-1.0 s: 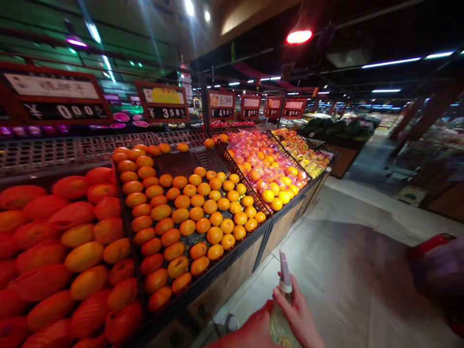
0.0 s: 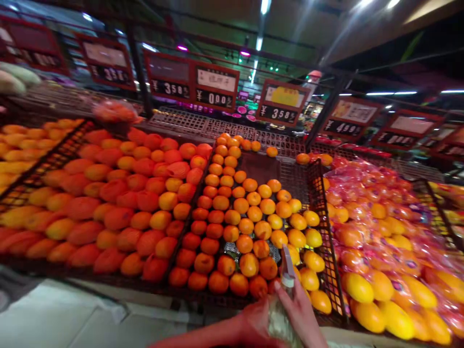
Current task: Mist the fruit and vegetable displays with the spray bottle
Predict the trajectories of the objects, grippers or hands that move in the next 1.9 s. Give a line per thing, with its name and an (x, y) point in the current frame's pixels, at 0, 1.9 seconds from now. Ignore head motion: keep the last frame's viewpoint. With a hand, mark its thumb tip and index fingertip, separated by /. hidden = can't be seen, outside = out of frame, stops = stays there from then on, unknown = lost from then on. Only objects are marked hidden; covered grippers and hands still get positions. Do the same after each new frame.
clear spray bottle with trigger nozzle: (283, 307) (257, 260)
left hand: outside/(293, 300) (262, 274)/(254, 246)
right hand: (276, 280)/(278, 269) (242, 235)/(243, 220)

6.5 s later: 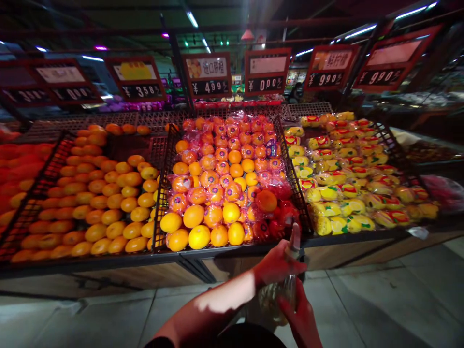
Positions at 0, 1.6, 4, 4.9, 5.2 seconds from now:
clear spray bottle with trigger nozzle: (283, 280) (260, 229) (327, 250) outside outside
right hand: (280, 291)/(285, 274) (257, 232)/(260, 218) (339, 263)/(319, 242) outside/(462, 275) outside

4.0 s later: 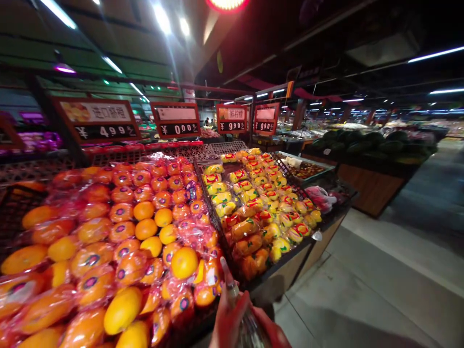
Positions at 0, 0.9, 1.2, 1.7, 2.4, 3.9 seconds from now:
clear spray bottle with trigger nozzle: (244, 321) (352, 290) (365, 265) (338, 238) (297, 235) (284, 208)
left hand: (245, 291)/(238, 286) (361, 263)/(343, 260) (377, 243)/(360, 240) (342, 215)/(329, 218) (287, 212)/(275, 219) (283, 186)/(272, 191)
right hand: (253, 342)/(240, 308) (359, 300)/(344, 278) (374, 270)/(362, 259) (343, 241)/(331, 234) (304, 237)/(283, 231) (286, 209)/(275, 203)

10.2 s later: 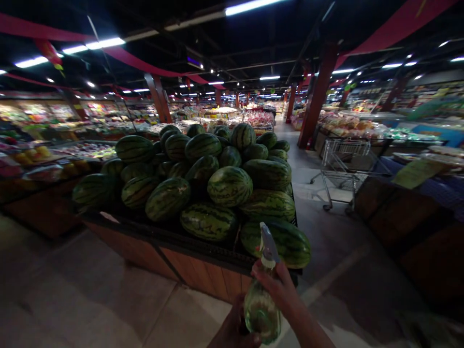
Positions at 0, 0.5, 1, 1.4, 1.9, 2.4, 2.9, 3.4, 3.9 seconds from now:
clear spray bottle with trigger nozzle: (263, 297) (307, 308) (355, 280) (362, 265) (365, 244) (333, 198) (315, 188) (311, 181) (308, 167)
left hand: (259, 344)/(262, 304) (288, 314)/(283, 307) (302, 228)/(304, 237) (305, 233)/(305, 238) (312, 226)/(312, 234) (306, 198)/(307, 209) (313, 199)/(299, 198) (321, 188)/(298, 184) (312, 171)/(303, 174)
right hand: (253, 266)/(256, 255) (293, 279)/(294, 281) (335, 265)/(332, 262) (340, 253)/(330, 245) (347, 236)/(337, 232) (326, 200)/(313, 196) (305, 186)/(299, 186) (308, 170)/(292, 173) (314, 163)/(295, 168)

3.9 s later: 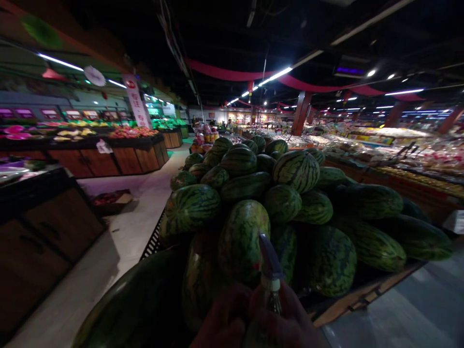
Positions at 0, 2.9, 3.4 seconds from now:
clear spray bottle with trigger nozzle: (269, 308) (393, 286) (371, 244)
left hand: (243, 321)/(256, 303) (397, 263)/(371, 250) (387, 226)/(369, 214)

